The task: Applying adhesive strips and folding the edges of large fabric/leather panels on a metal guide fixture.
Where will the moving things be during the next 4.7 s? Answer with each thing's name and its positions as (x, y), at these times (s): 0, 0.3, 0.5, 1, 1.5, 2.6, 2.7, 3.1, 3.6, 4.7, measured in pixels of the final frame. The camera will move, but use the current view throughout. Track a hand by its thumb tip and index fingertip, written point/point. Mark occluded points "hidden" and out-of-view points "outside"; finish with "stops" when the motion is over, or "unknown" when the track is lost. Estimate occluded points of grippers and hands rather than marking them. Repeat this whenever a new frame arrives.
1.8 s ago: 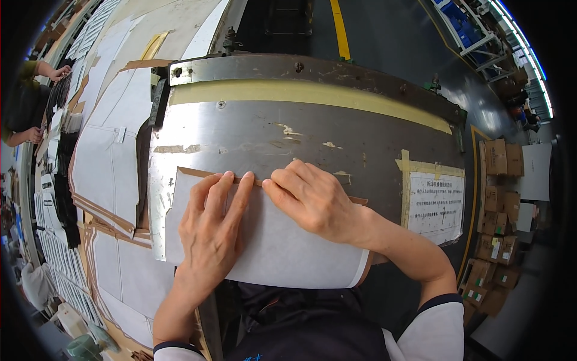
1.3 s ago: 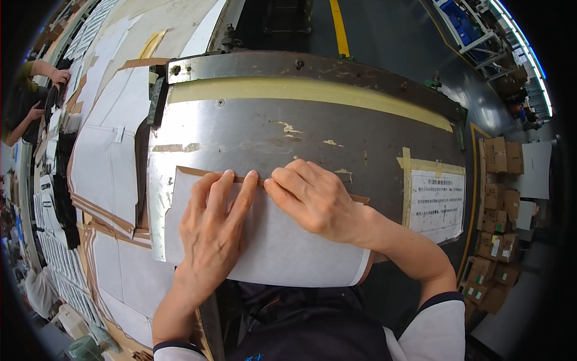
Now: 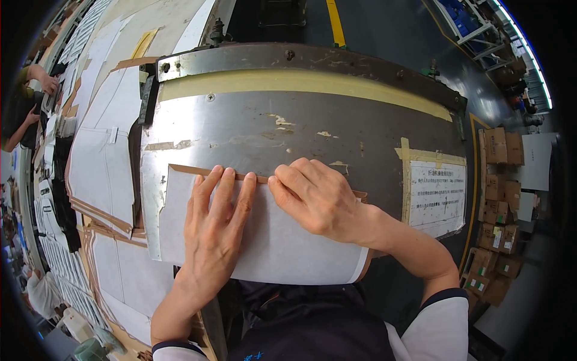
white-lined panel with brown leather edges: (267, 235) (267, 234) (267, 235) (269, 234) (270, 235) (272, 236) (273, 237) (278, 238) (285, 241) (296, 241)
left hand: (232, 209)/(251, 175) (235, 209)/(244, 174) (235, 209)/(251, 175) (245, 210)/(259, 178) (242, 210)/(264, 176) (255, 213)/(271, 180) (254, 213)/(274, 180) (258, 215)/(284, 182) (263, 219)/(288, 184) (270, 214)/(302, 183)
right hand: (285, 190)/(283, 186) (284, 189)/(284, 185) (292, 192)/(282, 177) (294, 191)/(286, 182) (292, 191)/(285, 182) (303, 193)/(297, 186) (302, 193)/(300, 188) (313, 193)/(311, 187) (316, 190)/(313, 184) (341, 208)/(337, 189)

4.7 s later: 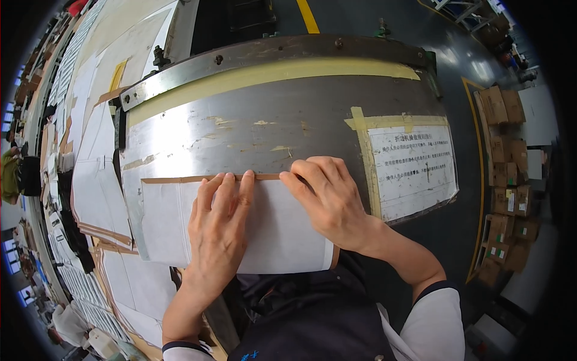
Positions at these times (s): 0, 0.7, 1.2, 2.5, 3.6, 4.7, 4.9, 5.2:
white-lined panel with brown leather edges: (254, 230) (258, 233) (247, 237) (231, 245) (244, 247) (253, 202) (246, 206) (246, 193)
left hand: (230, 208)/(250, 174) (235, 212)/(256, 174) (225, 224)/(252, 196) (209, 200)/(206, 175) (206, 192)/(194, 178) (161, 232)/(153, 229) (171, 242)/(164, 238) unknown
right hand: (300, 193)/(287, 174) (299, 191)/(286, 173) (299, 189)/(291, 175) (251, 188)/(229, 176) (322, 257)/(330, 239) (191, 142)/(180, 139) (180, 201)/(169, 202) (179, 214)/(161, 213)

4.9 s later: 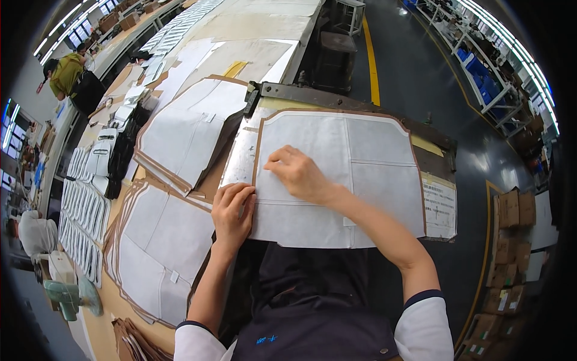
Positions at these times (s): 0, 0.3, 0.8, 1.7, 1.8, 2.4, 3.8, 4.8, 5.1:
white-lined panel with brown leather edges: (341, 179) (337, 178) (337, 176) (344, 183) (343, 183) (202, 104) (189, 129) stops
white-lined panel with brown leather edges: (162, 251) (162, 251) (162, 251) (162, 251) (162, 251) (162, 251) (144, 260) (333, 181) (341, 192)
right hand: (279, 170)/(271, 166) (269, 179)/(257, 171) (273, 181)/(257, 174) (417, 180)/(415, 177) (416, 183)/(414, 179) (239, 34)/(242, 24) (152, 248)/(139, 252) (399, 151)/(397, 144) (401, 156)/(403, 150)

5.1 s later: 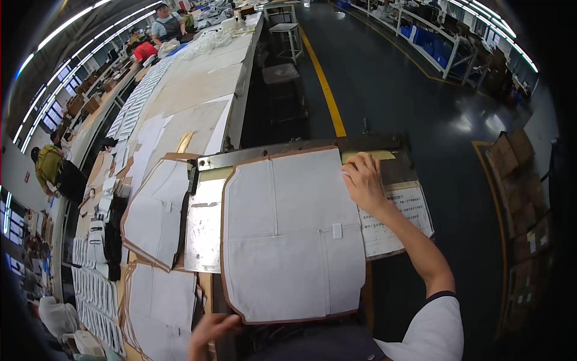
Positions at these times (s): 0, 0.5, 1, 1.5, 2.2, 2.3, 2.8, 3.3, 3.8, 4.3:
left hand: (235, 315)/(234, 323) (279, 193)/(273, 172) (279, 180)/(272, 163) (278, 175)/(274, 158) (272, 174)/(269, 160) (273, 173)/(268, 159) (272, 179)/(264, 166) (278, 179)/(267, 162) (275, 184)/(267, 170) (274, 185)/(268, 169)
right hand: (344, 177)/(344, 171) (292, 190)/(290, 171) (291, 179)/(288, 165) (285, 175)/(282, 158) (315, 177)/(322, 158) (314, 177)/(321, 157) (316, 178)/(322, 157) (312, 177)/(320, 155) (312, 182)/(320, 167) (312, 180)/(320, 164)

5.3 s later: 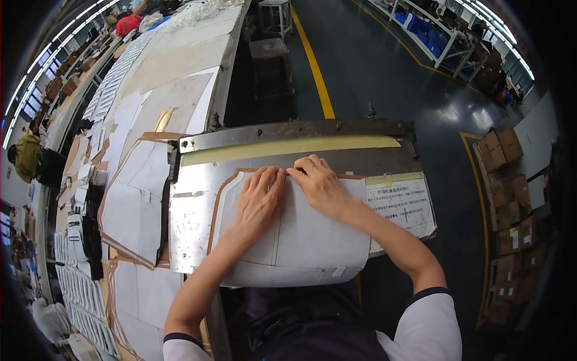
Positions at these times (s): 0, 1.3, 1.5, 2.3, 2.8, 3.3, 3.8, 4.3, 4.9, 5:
white-lined panel with brown leather edges: (293, 233) (300, 224) (304, 227) (307, 228) (297, 229) (286, 232) (284, 233) (283, 238) (290, 234) (294, 236)
left hand: (277, 193)/(282, 171) (281, 200)/(293, 175) (303, 201)/(309, 178) (314, 207)/(329, 182) (243, 208)/(251, 184) (238, 205)/(240, 186) (240, 206)/(240, 186) (241, 206)/(241, 188) (234, 203)/(234, 188) (235, 202)/(234, 188)
right hand: (300, 182)/(292, 170) (321, 187)/(321, 183) (322, 187)/(322, 181) (349, 195)/(345, 182) (348, 196)/(345, 182) (293, 198)/(278, 179) (282, 194)/(270, 176) (252, 193)/(240, 177) (336, 196)/(328, 180) (357, 194)/(350, 179)

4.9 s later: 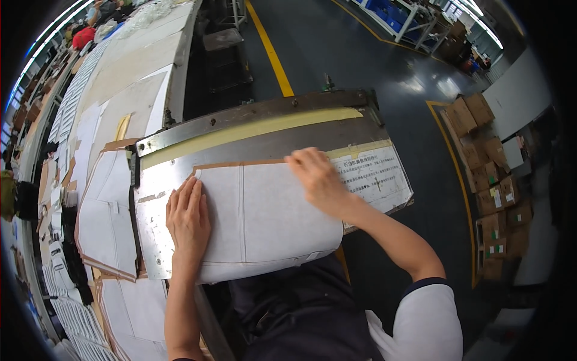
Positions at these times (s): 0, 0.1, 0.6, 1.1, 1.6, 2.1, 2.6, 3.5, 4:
white-lined panel with brown leather edges: (261, 221) (266, 223) (258, 220) (258, 222) (252, 252) (201, 157) (266, 179) (271, 205) (275, 204)
left hand: (200, 197)/(198, 182) (200, 196)/(198, 182) (200, 193)/(198, 182) (201, 195)/(198, 177) (183, 280)/(181, 276) (284, 107)/(295, 99) (242, 158)/(236, 131) (237, 161)/(226, 139) (229, 147)/(216, 129)
right hand: (303, 176)/(292, 160) (325, 170)/(316, 156) (229, 161)/(236, 155) (244, 171)/(250, 158) (262, 218)/(259, 207) (275, 255)/(271, 250) (311, 256)/(306, 252) (251, 168)/(246, 142) (252, 156)/(249, 135)

